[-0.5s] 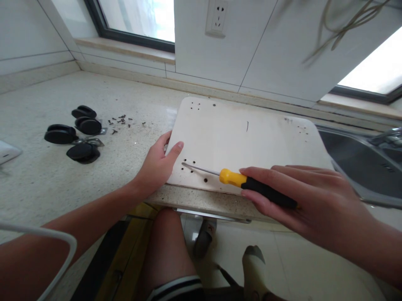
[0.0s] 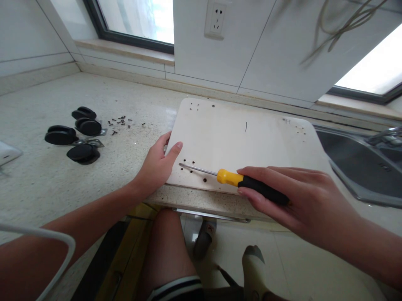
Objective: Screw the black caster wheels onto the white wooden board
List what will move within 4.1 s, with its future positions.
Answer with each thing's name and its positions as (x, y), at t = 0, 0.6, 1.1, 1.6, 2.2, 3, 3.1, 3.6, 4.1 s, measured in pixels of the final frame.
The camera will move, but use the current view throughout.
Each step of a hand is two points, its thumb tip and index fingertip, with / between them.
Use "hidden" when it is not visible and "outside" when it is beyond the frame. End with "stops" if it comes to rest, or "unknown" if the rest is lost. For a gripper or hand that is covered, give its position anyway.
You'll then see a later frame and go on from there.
yellow and black screwdriver: (237, 180) (252, 177) (254, 181) (255, 179) (212, 118) (213, 123) (223, 128) (314, 182) (344, 183)
right hand: (245, 187)/(241, 173) (259, 189)/(252, 178) (267, 188)/(255, 180) (265, 193)/(258, 183) (212, 118)/(207, 89) (207, 111)/(204, 100) (212, 85)/(240, 109) (354, 177)/(325, 180) (380, 198)/(346, 184)

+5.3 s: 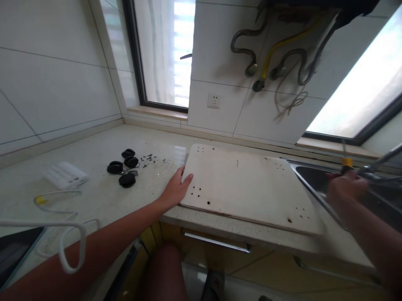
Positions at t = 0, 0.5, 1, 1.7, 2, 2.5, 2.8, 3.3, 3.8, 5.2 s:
yellow and black screwdriver: (347, 164) (285, 172) (280, 175) (280, 177) (279, 176) (279, 177) (278, 176) (278, 176) (257, 162) (203, 132)
black caster wheel: (131, 161) (131, 161) (133, 162) (190, 145) (190, 149) (191, 149) (189, 149) (192, 149) stops
left hand: (192, 174)/(189, 167) (191, 182)/(185, 168) (143, 157)/(134, 159) (196, 150)/(192, 141) (194, 153)/(194, 145) (195, 153)/(197, 144) (193, 154)/(194, 146) (196, 154)/(195, 145) (196, 153)/(195, 145) (187, 142)/(183, 137)
right hand: (321, 150)/(321, 151) (292, 183)/(288, 178) (291, 186)/(285, 180) (292, 186)/(285, 182) (292, 187)/(286, 182) (291, 187)/(286, 183) (289, 185)/(285, 181) (288, 185)/(286, 182) (270, 167)/(267, 161) (197, 120)/(208, 127)

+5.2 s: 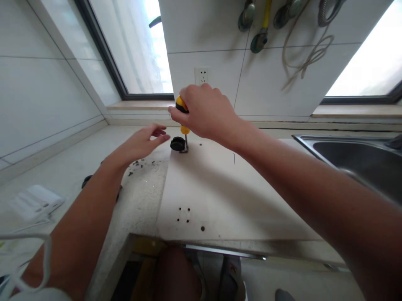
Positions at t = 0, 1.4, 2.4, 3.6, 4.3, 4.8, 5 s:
yellow and black screwdriver: (184, 124) (193, 123) (217, 109) (221, 111) (225, 105) (215, 105) (212, 108)
small dark screw: hidden hidden hidden (189, 136) (197, 133) (199, 132) (198, 136)
left hand: (170, 138)/(168, 132) (184, 131)/(184, 131) (188, 140)/(188, 136) (186, 139)/(189, 136) (193, 144)/(191, 143) (192, 150)/(190, 144) (188, 155)/(189, 144)
right hand: (170, 108)/(189, 114) (184, 104)/(198, 109) (216, 77)/(233, 98) (231, 88)/(237, 96) (237, 79)/(243, 89) (220, 81)/(228, 88) (215, 82)/(223, 91)

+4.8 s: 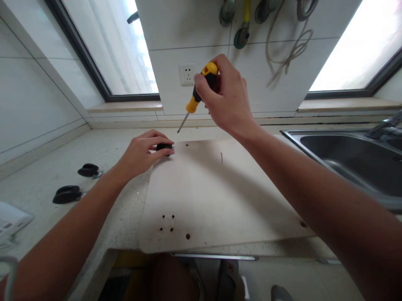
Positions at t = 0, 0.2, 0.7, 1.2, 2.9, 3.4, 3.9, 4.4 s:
yellow and black screwdriver: (194, 101) (190, 105) (181, 116) (180, 118) (164, 119) (162, 119) (160, 119) (167, 119)
small dark screw: (178, 131) (177, 136) (173, 150) (174, 150) hidden hidden hidden hidden
right hand: (195, 74)/(206, 82) (189, 75)/(200, 85) (175, 89)/(186, 97) (171, 95)/(182, 99) (140, 114)/(154, 95) unknown

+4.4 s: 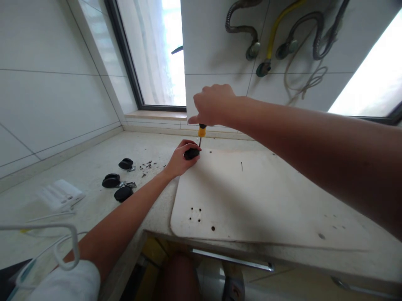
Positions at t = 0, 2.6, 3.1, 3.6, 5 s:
yellow and black screwdriver: (202, 130) hidden hidden (381, 258) (395, 267)
left hand: (198, 156)/(200, 151) (155, 170)/(155, 171) (166, 167)/(164, 168) (189, 152)/(189, 149) (268, 217)/(262, 208)

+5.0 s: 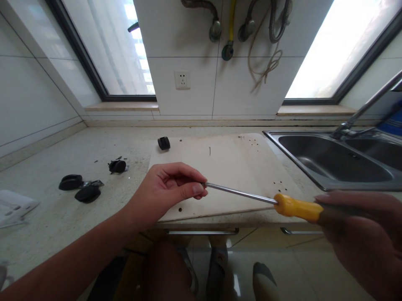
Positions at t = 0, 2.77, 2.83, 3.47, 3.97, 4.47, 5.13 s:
yellow and black screwdriver: (300, 208) (308, 198) (300, 198) (215, 191) (207, 187) (205, 190) (199, 190)
black caster wheel: (117, 166) (157, 196) stops
small dark screw: (205, 184) (218, 172) (213, 175) (167, 197) (164, 194) (163, 197) (161, 198)
left hand: (208, 189)/(205, 182) (159, 201)/(163, 195) stops
right hand: (336, 213)/(320, 200) (328, 192)/(320, 196) (325, 192)/(317, 195) (219, 189)/(227, 185) (209, 187)/(219, 182) (207, 189)/(216, 184) (197, 191)/(212, 185)

